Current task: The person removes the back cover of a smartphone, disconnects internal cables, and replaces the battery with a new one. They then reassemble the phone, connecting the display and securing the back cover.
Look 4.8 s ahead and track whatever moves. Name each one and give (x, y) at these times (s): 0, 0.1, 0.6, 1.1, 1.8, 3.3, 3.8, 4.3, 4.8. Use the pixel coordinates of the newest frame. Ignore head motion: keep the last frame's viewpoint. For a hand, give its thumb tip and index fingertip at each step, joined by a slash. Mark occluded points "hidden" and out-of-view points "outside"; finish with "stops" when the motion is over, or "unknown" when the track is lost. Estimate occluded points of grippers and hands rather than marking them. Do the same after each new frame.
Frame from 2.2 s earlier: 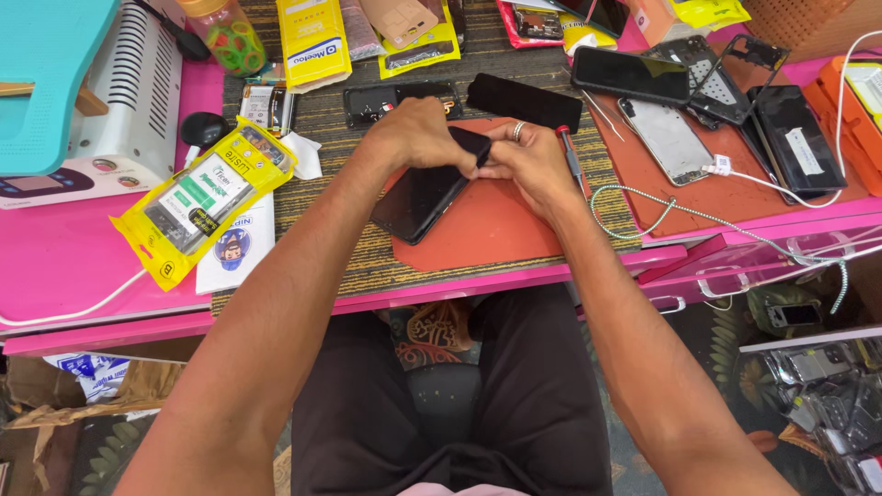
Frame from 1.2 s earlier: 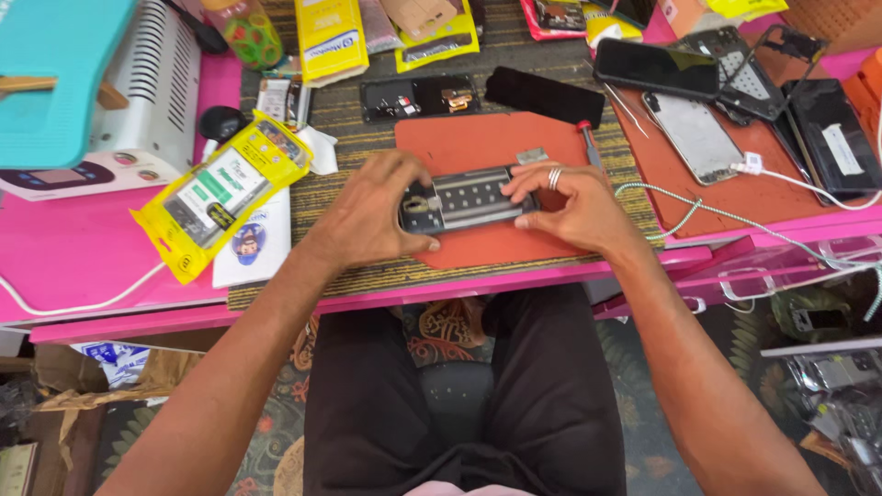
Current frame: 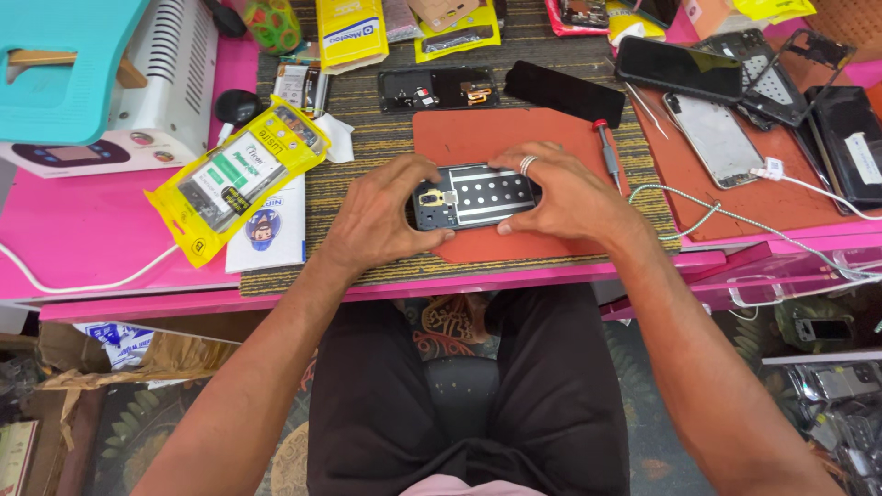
smartphone body with battery and circuit board: (475, 198) (476, 198) (477, 196) (481, 195) (478, 195) (477, 170) (482, 167) stops
black phone back cover frame: (475, 196) (475, 195) (476, 190) (478, 122) (463, 88) (444, 110) stops
left hand: (447, 234)/(435, 179) (447, 237)/(441, 175) (450, 247)/(436, 138) (448, 243)/(414, 110) (447, 238)/(412, 109) (452, 201)/(423, 144) (468, 195)/(440, 133) stops
right hand: (505, 234)/(492, 164) (506, 234)/(490, 154) (508, 228)/(493, 145) (520, 122)/(518, 124) (491, 79)/(499, 65) (548, 126)/(548, 123) (475, 132)/(460, 132) stops

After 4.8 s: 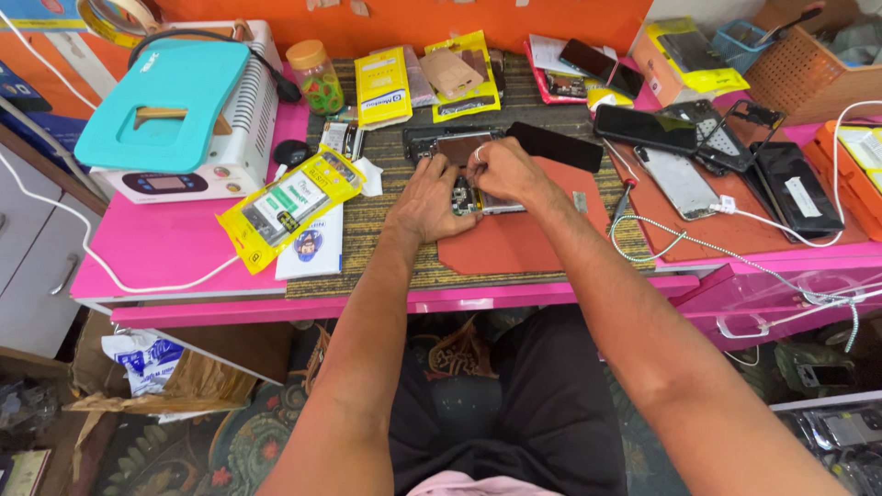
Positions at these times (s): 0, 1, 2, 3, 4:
smartphone body with battery and circuit board: (489, 200) (500, 211) (501, 214) (503, 210) (501, 205)
left hand: (475, 221)/(454, 172) (478, 232)/(463, 192) (458, 203)/(445, 192) (459, 198)/(445, 194) (410, 160)/(401, 146)
right hand: (480, 172)/(471, 174) (480, 196)/(478, 198) (481, 192)/(480, 188) (521, 204)/(518, 197) (553, 176)/(555, 163)

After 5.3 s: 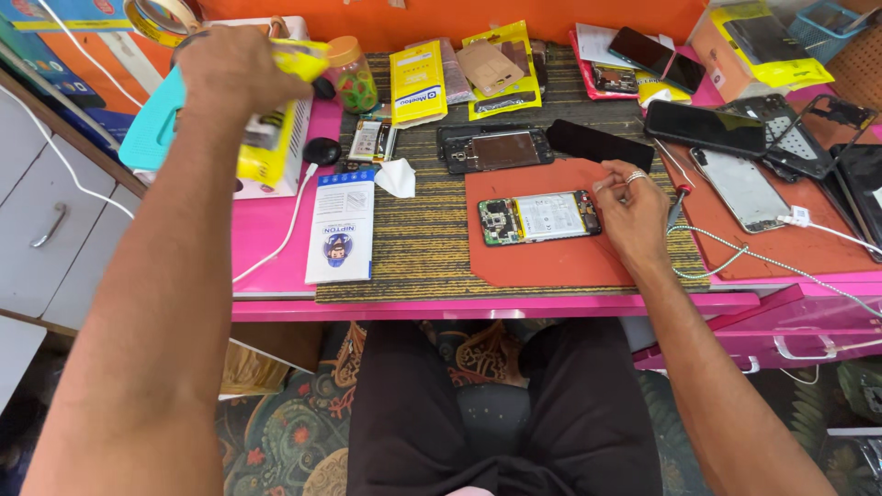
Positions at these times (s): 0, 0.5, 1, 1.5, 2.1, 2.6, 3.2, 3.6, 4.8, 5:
yellow battery packet: (273, 110) (179, 108) stops
white and blue Nipton sleeve: (342, 226) (342, 226) (346, 232) (362, 198) (475, 87) (362, 165) (378, 174) stops
replacement display with orange flex cable: hidden hidden hidden hidden (506, 208) (507, 182) (502, 184) (510, 179) (537, 162) (536, 165)
small blue tape strip: hidden hidden hidden hidden hidden hidden (519, 168) (522, 161) (544, 156) (543, 158)
left hand: (304, 95)/(251, 71) (215, 80)/(178, 62) (383, 206)/(321, 171) (387, 186)/(328, 149) (480, 92)/(404, 0) (421, 127)/(398, 98) (493, 158)/(492, 144) (518, 167)/(466, 133) (531, 161)/(524, 153) (530, 158)/(527, 157)
right hand: (599, 185)/(604, 165) (600, 184)/(607, 164) (601, 184)/(605, 166) (602, 183)/(608, 167) (509, 186)/(483, 187) (555, 190)/(556, 169) (551, 182)/(512, 192) (511, 203)/(521, 177) (530, 197)/(540, 169) (535, 197)/(542, 166)

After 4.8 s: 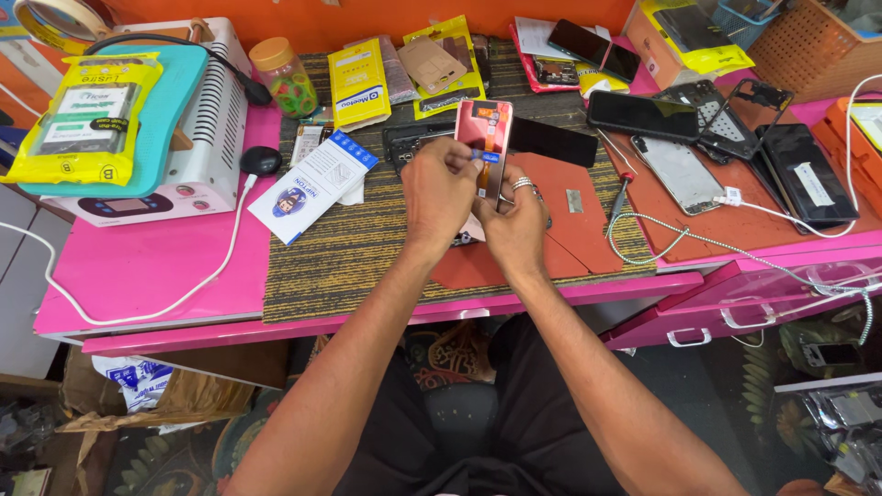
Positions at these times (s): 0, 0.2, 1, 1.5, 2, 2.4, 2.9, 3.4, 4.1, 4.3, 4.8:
smartphone body with battery and circuit board: (466, 234) (466, 234) (466, 234) (468, 217) (463, 219) (463, 219) (463, 219) (456, 221) (460, 220) (459, 218) (452, 220)
replacement display with orange flex cable: (481, 163) (480, 165) (548, 129) (496, 152) (479, 158) (493, 182) (539, 207) (552, 203) stops
small blue tape strip: (487, 156) (485, 158) hidden hidden hidden hidden (329, 229) stops
left hand: (476, 161)/(468, 153) (474, 159)/(471, 157) (417, 185)/(400, 145) (432, 242)/(418, 155) (365, 187)/(361, 173) (409, 208)/(414, 208) (421, 214)/(422, 214) (417, 198)/(423, 199) (441, 220)/(432, 210) (431, 218)/(433, 215) (440, 236)/(436, 228)
right hand: (479, 197)/(486, 168) (483, 197)/(487, 165) (583, 118)/(537, 107) (497, 202)/(500, 111) (489, 205)/(477, 113) (513, 213)/(486, 141) (555, 231)/(527, 185) (453, 218)/(452, 203) (468, 220)/(463, 205) (463, 221)/(458, 205) (457, 220)/(448, 205)

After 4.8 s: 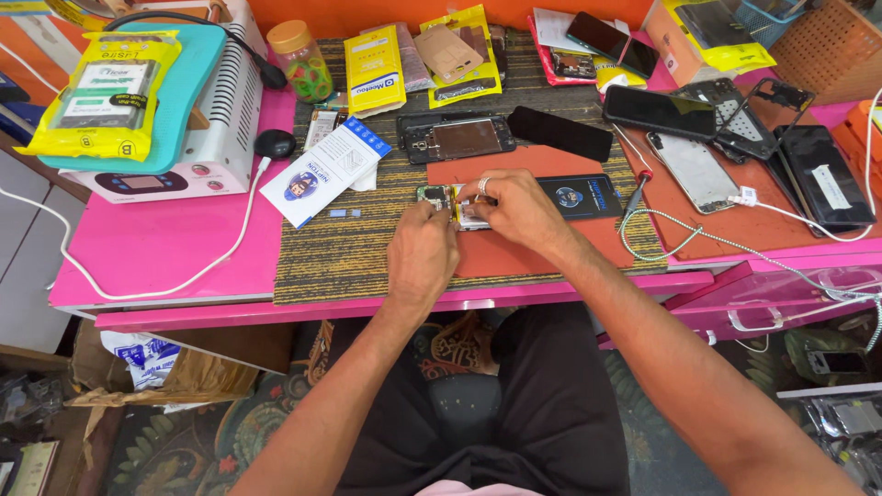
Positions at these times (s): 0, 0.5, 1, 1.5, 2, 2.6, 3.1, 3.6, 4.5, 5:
left hand: (452, 224)/(449, 216) (452, 223)/(450, 209) (459, 246)/(458, 217) (409, 192)/(414, 182) (434, 176)/(430, 172) (431, 176)/(428, 172) (428, 176)/(428, 173) (431, 174)/(428, 171) (437, 185)/(429, 181) (442, 185)/(428, 182)
right hand: (469, 210)/(462, 194) (470, 209)/(464, 194) (465, 212)/(455, 202) (475, 218)/(452, 215) (474, 224)/(451, 215) (470, 224)/(454, 216) (477, 227)/(454, 215) (472, 227)/(455, 219) (462, 199)/(453, 195) (470, 192)/(456, 191)

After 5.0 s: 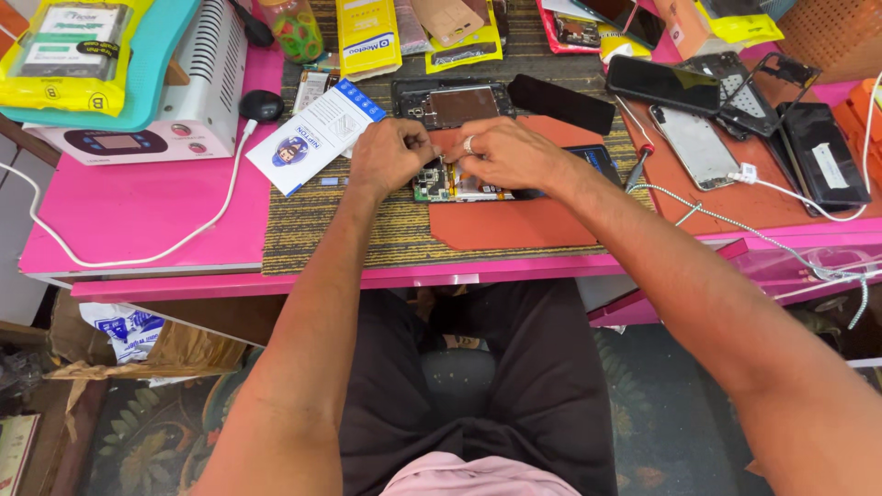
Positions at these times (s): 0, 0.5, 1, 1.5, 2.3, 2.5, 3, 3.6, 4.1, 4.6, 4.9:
replacement display with orange flex cable: (582, 165) (582, 165) (541, 171) (543, 157) (509, 160) (531, 154) stops
left hand: (438, 154)/(423, 151) (447, 158)/(422, 155) (446, 158)/(422, 156) (446, 154)/(423, 152) (442, 152)/(435, 147) (443, 153)/(435, 147) stops
right hand: (468, 161)/(453, 161) (476, 155)/(458, 152) (522, 205)/(508, 129) (534, 185)/(508, 132) (511, 193)/(469, 141) (481, 197)/(470, 157) (483, 214)/(477, 198) (473, 222)/(479, 196) stops

